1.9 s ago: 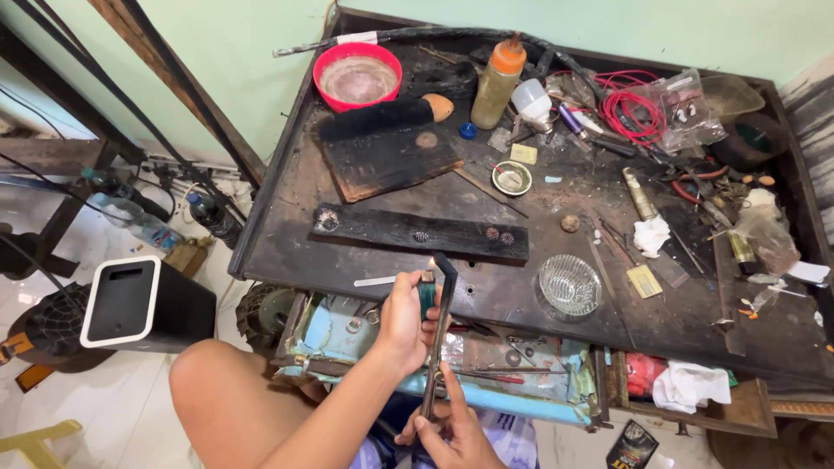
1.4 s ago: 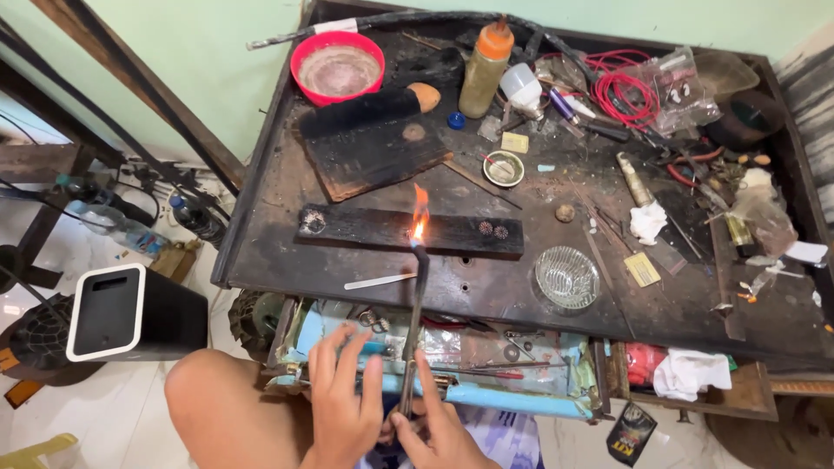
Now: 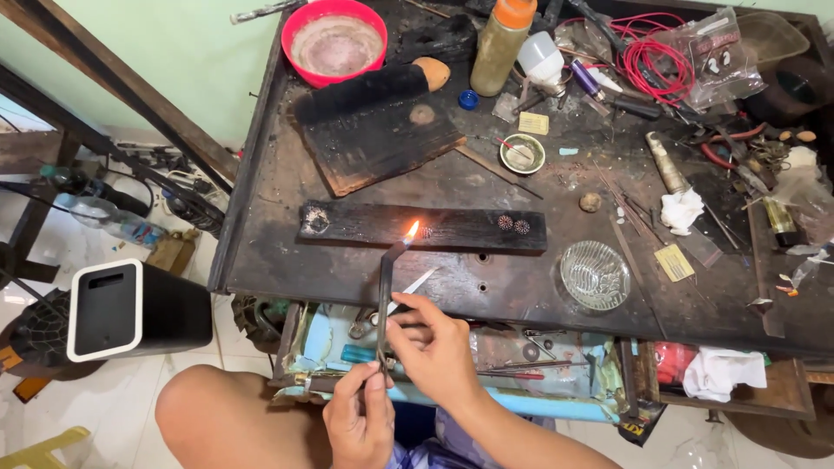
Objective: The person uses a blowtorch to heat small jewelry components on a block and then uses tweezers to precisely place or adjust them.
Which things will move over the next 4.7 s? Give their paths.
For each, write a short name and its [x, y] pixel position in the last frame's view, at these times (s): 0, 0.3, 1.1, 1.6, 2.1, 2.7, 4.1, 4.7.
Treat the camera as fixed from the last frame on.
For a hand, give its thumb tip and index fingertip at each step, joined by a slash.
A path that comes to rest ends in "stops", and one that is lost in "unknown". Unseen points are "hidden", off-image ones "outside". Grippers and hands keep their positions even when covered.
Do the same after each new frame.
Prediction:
metal tweezers: [412, 288] [430, 317] [474, 252] [461, 253] stops
right hand: [390, 326]/[393, 300] [420, 340]/[433, 335] [483, 267]/[482, 269] [472, 270]/[475, 265] stops

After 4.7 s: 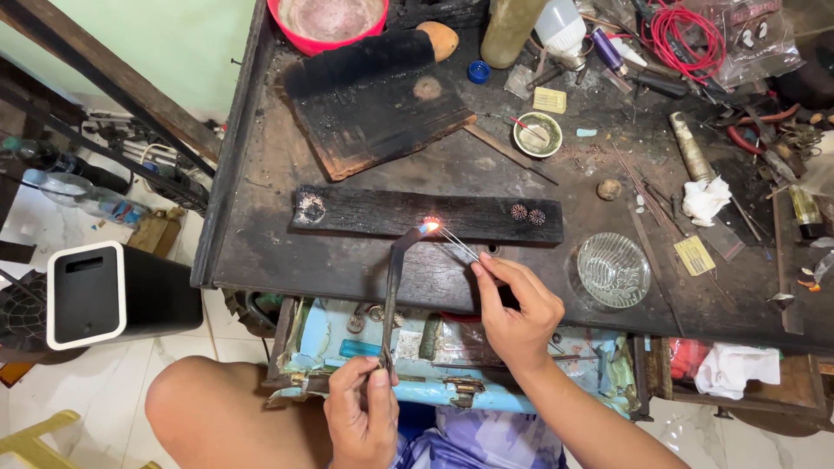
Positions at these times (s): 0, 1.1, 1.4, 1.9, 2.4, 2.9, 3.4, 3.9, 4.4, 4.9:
gas blowtorch with bent nozzle: [390, 313] [388, 315] [388, 315] [387, 315] [387, 316] [388, 315] [379, 329] [380, 324] stops
left hand: [379, 378]/[376, 362] [379, 379]/[373, 365] [378, 379]/[375, 363] [377, 378]/[374, 363] [376, 379]/[372, 365] [376, 379]/[374, 365] [370, 393]/[366, 382] [371, 385]/[367, 375] [372, 383]/[372, 369] [375, 382]/[373, 368]

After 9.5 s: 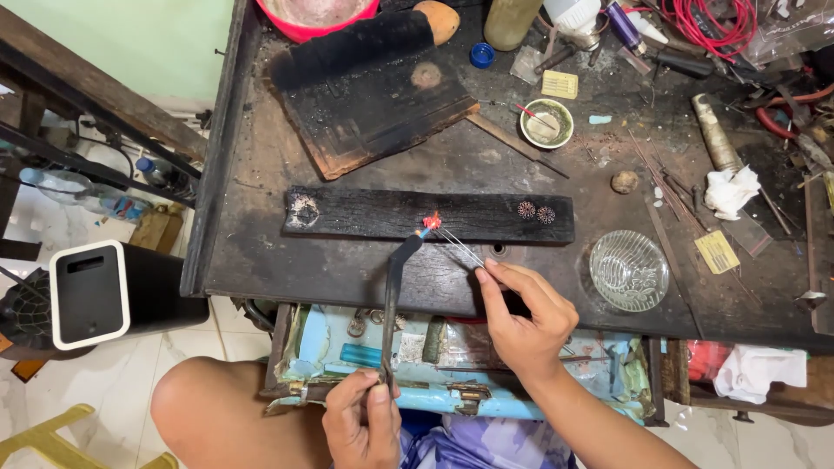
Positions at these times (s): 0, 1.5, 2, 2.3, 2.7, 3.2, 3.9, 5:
gas blowtorch with bent nozzle: [390, 327] [387, 327] [390, 321] [389, 319] [367, 319] [78, 153] hidden hidden
metal tweezers: [469, 253] [470, 253] [469, 254] [466, 258] [463, 263] [467, 270] [472, 296] [385, 216]
left hand: [380, 392]/[379, 377] [380, 391]/[377, 378] [381, 383]/[376, 370] [378, 380]/[378, 365] [368, 382]/[364, 366] [83, 198]/[73, 141] [72, 193]/[60, 201] [352, 216]/[370, 209]
right hand: [481, 271]/[488, 269] [482, 271]/[487, 269] [482, 272]/[489, 270] [481, 275]/[486, 272] [480, 277]/[485, 277] [476, 290]/[490, 300] [469, 315]/[502, 337] [422, 397]/[409, 409]

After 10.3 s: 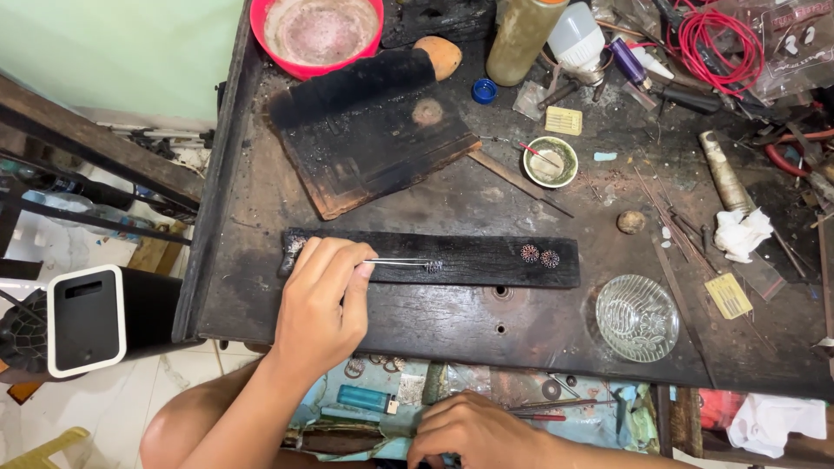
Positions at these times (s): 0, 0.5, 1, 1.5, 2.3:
metal tweezers: [390, 261] [389, 262] [392, 256] [392, 256] [379, 246]

